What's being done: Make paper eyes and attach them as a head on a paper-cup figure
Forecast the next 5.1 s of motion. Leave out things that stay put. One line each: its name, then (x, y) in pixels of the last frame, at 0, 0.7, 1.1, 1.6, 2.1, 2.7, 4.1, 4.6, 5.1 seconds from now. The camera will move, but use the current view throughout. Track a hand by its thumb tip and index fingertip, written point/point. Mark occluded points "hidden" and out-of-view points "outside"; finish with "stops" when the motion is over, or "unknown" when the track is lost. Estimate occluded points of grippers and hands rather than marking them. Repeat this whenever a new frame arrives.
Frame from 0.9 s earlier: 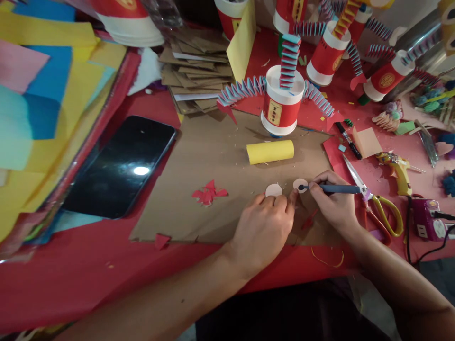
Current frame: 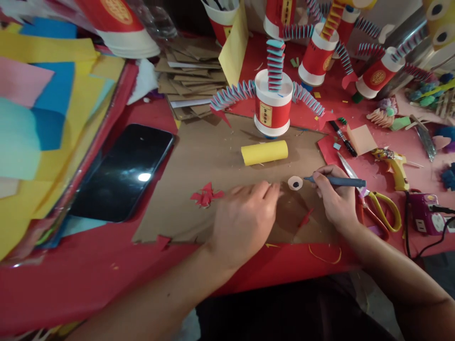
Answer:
blue marker pen: (336, 181) (333, 188) (338, 188) (311, 200) (301, 200) stops
left hand: (271, 192)/(273, 191) (259, 185)/(265, 190) (268, 183)/(268, 187) stops
right hand: (314, 173)/(314, 179) (309, 179)/(307, 185) (314, 180)/(316, 181) (290, 195)/(291, 201) (283, 195)/(282, 199) (279, 197)/(278, 200) (282, 196)/(282, 199) (284, 194)/(283, 199) (281, 196)/(279, 198)

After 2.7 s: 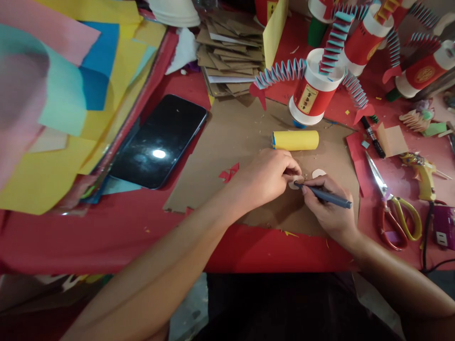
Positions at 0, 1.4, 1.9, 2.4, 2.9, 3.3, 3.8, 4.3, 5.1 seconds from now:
blue marker pen: (324, 194) (328, 194) (328, 193) (326, 193) (325, 193) (328, 194) (376, 185) (333, 198) (326, 192)
right hand: (304, 188)/(303, 190) (307, 187)/(306, 190) (309, 186)/(307, 190) (307, 187)/(303, 189) (306, 187)/(302, 188) (309, 188)/(308, 192) (360, 169)/(358, 176) (312, 191)/(312, 195) (306, 185)/(305, 187)

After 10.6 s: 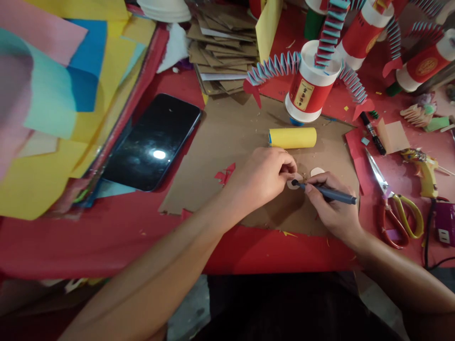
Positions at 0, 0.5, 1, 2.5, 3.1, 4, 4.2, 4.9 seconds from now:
blue marker pen: (327, 192) (342, 189) (371, 176) (351, 179) (347, 181) (347, 181) (349, 180) (352, 180)
left hand: (286, 174)/(293, 177) (289, 172)/(296, 178) (288, 164)/(295, 167) (286, 169)/(302, 175) stops
right hand: (308, 186)/(306, 191) (320, 180)/(319, 186) (352, 168)/(354, 173) (333, 174)/(334, 184) (329, 174)/(328, 182) (328, 175)/(327, 183) (332, 175)/(331, 183) (334, 174)/(332, 181)

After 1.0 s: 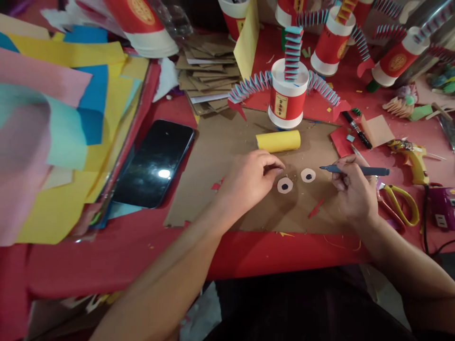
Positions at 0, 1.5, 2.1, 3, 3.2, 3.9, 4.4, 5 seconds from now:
blue marker pen: (355, 170) (339, 175) (335, 177) (335, 177) (337, 176) (340, 176) (339, 177) (343, 176)
left hand: (278, 168)/(285, 170) (278, 173)/(295, 177) stops
right hand: (337, 165)/(339, 169) (321, 172)/(323, 182) (318, 173)/(318, 181) (317, 174)/(317, 182) (320, 173)/(320, 182) (322, 173)/(321, 179) (322, 173)/(322, 180) (325, 173)/(325, 181)

